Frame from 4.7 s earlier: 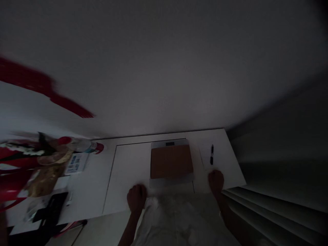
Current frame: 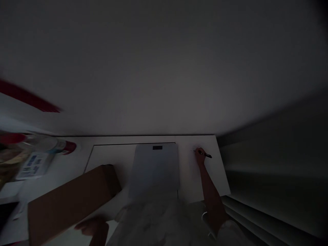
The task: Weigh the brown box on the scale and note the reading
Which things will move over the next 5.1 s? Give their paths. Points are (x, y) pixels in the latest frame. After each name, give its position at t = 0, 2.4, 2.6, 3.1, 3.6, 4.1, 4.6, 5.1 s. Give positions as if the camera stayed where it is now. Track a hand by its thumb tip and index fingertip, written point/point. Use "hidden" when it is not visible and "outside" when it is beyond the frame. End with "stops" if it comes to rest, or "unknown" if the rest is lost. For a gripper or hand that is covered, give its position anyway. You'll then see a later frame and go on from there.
brown cardboard box: hidden (121, 173) (148, 171) (157, 172) stops

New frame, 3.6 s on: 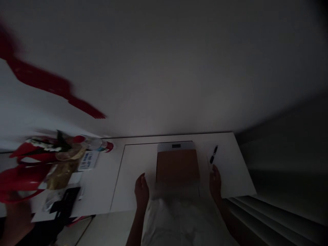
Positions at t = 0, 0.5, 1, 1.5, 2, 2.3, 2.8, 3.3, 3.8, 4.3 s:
left hand: (143, 178)/(143, 174) (138, 188)/(130, 182) stops
right hand: (212, 172)/(213, 165) (224, 179)/(228, 171) stops

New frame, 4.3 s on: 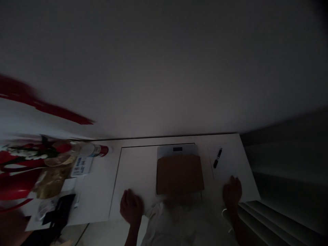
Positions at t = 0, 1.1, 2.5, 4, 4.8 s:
brown cardboard box: (179, 174) (179, 174) (179, 174) (179, 174) (173, 175)
left hand: (136, 196)/(128, 189) (136, 194)/(128, 188) (136, 194)/(129, 188) (139, 188)/(139, 182) (149, 180)/(151, 171)
right hand: (228, 184)/(232, 176) (228, 183)/(232, 175) (227, 182)/(231, 175) (228, 178)/(233, 172) (192, 175)/(191, 163)

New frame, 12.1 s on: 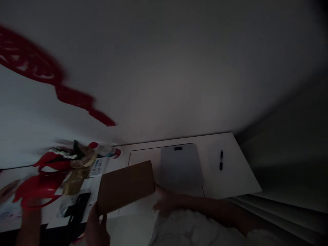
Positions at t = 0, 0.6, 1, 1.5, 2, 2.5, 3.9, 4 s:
brown cardboard box: (126, 187) (178, 165) stops
left hand: (105, 215)/(100, 200) (156, 180)/(158, 172) (159, 177)/(161, 171) (145, 194)/(147, 200) (146, 194)/(148, 199) (146, 194)/(148, 199) (145, 195)/(147, 201) (145, 195)/(147, 201)

